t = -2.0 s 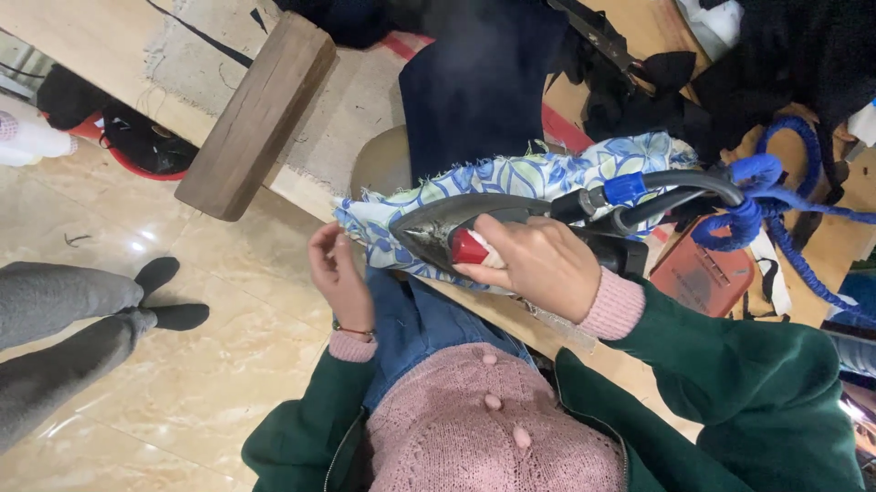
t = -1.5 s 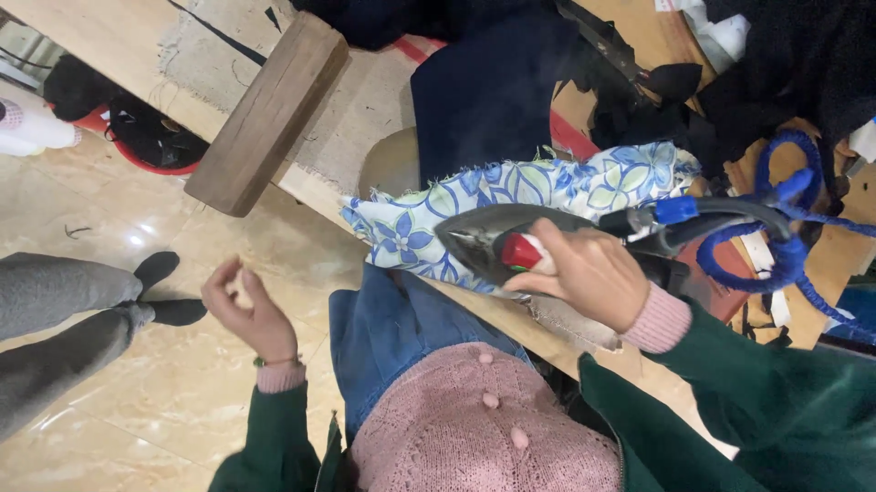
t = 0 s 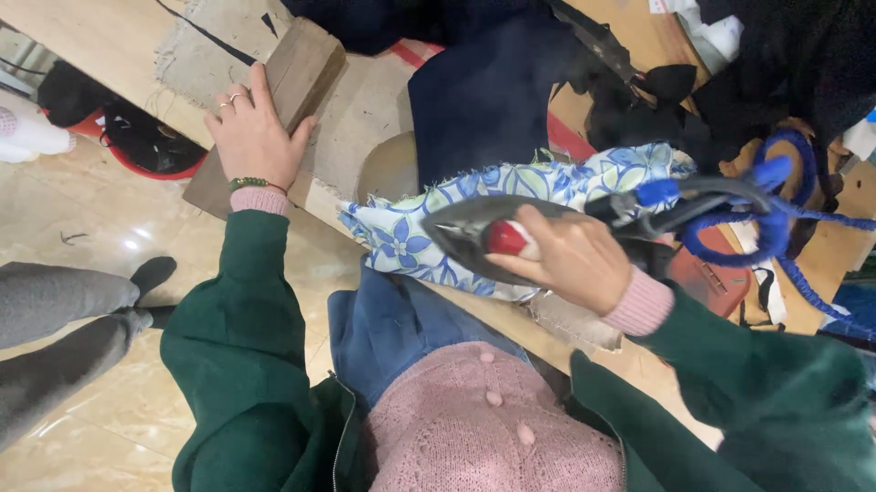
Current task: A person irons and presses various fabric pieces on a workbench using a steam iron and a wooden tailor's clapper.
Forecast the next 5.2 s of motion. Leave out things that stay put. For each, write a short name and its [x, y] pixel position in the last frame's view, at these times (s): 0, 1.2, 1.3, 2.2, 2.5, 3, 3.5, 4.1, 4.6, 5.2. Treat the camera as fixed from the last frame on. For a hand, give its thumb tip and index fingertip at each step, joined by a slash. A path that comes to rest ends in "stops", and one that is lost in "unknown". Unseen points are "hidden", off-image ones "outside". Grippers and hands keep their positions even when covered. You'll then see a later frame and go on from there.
steam iron with red handle and blue hose: [531, 242] [537, 237] [552, 234] [556, 247] [577, 261] [667, 322] [708, 322] [736, 321] stops
wooden tailor's clapper: [267, 119] [267, 119] [267, 119] [267, 119] [269, 119] [275, 106] [513, 234] [506, 230] [506, 237] [357, 134]
blue and white floral cloth: [513, 198] [513, 198] [513, 198] [513, 198] [513, 198] [513, 198] [513, 198] [513, 198] [513, 198] [508, 222]
left hand: [315, 117]/[255, 66] [313, 117]/[255, 65] [315, 116]/[254, 67] [314, 115]/[254, 65] [315, 115]/[254, 66] [308, 104]/[233, 62] [535, 268]/[561, 206] [528, 265]/[547, 204] [508, 265]/[553, 216] [386, 158]/[337, 88]
right hand: [496, 257]/[526, 224] [506, 245]/[535, 207] [518, 241]/[546, 204] [518, 269]/[555, 229] [544, 287]/[573, 250] [665, 323]/[664, 309] [729, 303]/[720, 303] [693, 236]/[682, 215] [669, 244]/[647, 220] [556, 194]/[566, 189]

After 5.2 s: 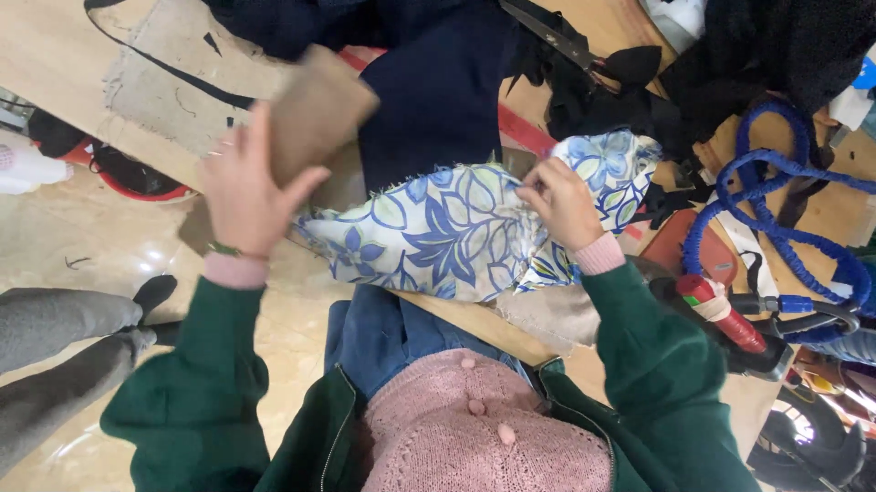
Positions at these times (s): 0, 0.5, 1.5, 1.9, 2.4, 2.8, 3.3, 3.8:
wooden tailor's clapper: [281, 150] [226, 143] stops
blue and white floral cloth: [479, 223] [686, 91] [626, 117] stops
navy blue garment: [431, 98] [431, 98] [431, 98] [430, 120] [423, 153] [404, 129] [396, 133] [396, 129]
left hand: [329, 169]/[269, 105] [277, 143]/[211, 93] [408, 250]/[422, 216] [369, 162]/[376, 160] [476, 164]/[458, 103] [491, 252]/[460, 212] [440, 209]/[445, 204] [452, 237]/[456, 225]
right hand: [516, 192]/[526, 186] [859, 144]/[830, 132] [485, 226]/[467, 204] [497, 223]/[479, 196] [460, 269]/[443, 259] [499, 222]/[496, 213] [483, 216]/[468, 198] [473, 248]/[463, 213]

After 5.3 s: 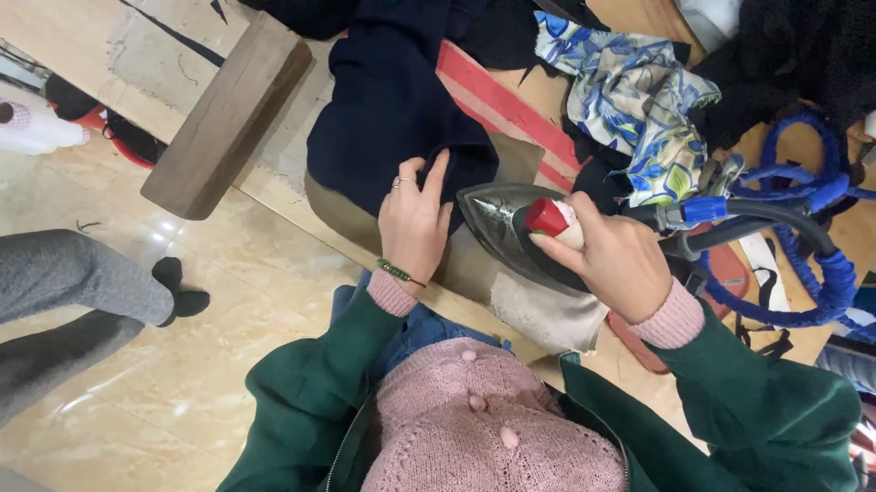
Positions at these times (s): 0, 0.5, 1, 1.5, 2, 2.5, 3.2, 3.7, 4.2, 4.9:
steam iron with red handle and blue hose: [568, 242] [582, 250] [556, 249] [568, 251] [556, 249] [577, 241] [552, 253] [550, 245] [560, 211] [559, 220]
left hand: [443, 206]/[443, 151] [450, 214]/[444, 148] [435, 208]/[440, 164] [432, 212]/[449, 174] [432, 211]/[444, 175] [435, 211]/[445, 174] [421, 215]/[439, 186] [447, 206]/[471, 177] [457, 193]/[490, 173] [465, 188]/[485, 177]
right hand: [543, 243]/[570, 216] [561, 253]/[588, 222] [529, 257]/[557, 231] [537, 261]/[569, 235] [531, 259]/[561, 234] [551, 248]/[583, 221] [526, 263]/[558, 241] [519, 252]/[555, 230] [520, 205]/[553, 174] [523, 224]/[565, 202]

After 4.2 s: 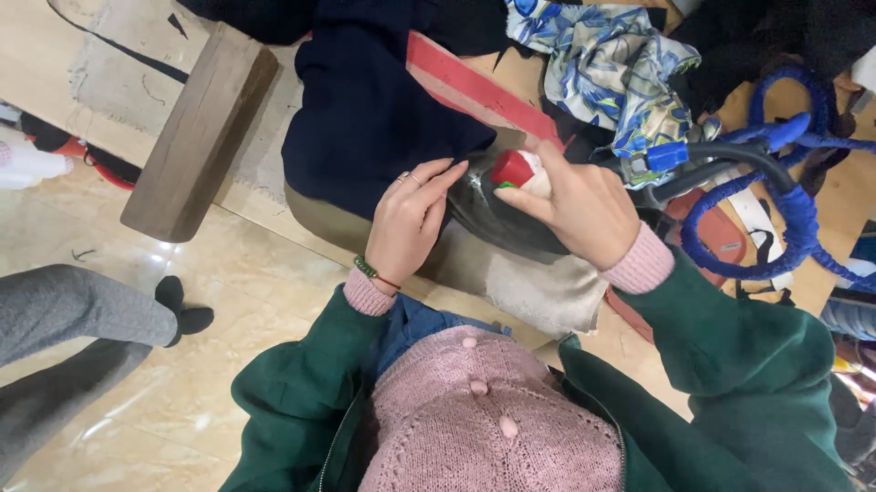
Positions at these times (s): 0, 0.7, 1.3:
steam iron with red handle and blue hose: [541, 198] [543, 206] [526, 237]
left hand: [438, 189]/[469, 165] [445, 183]/[465, 170] [432, 212]/[452, 194]
right hand: [502, 196]/[532, 160] [507, 214]/[547, 187] [486, 254]/[523, 231]

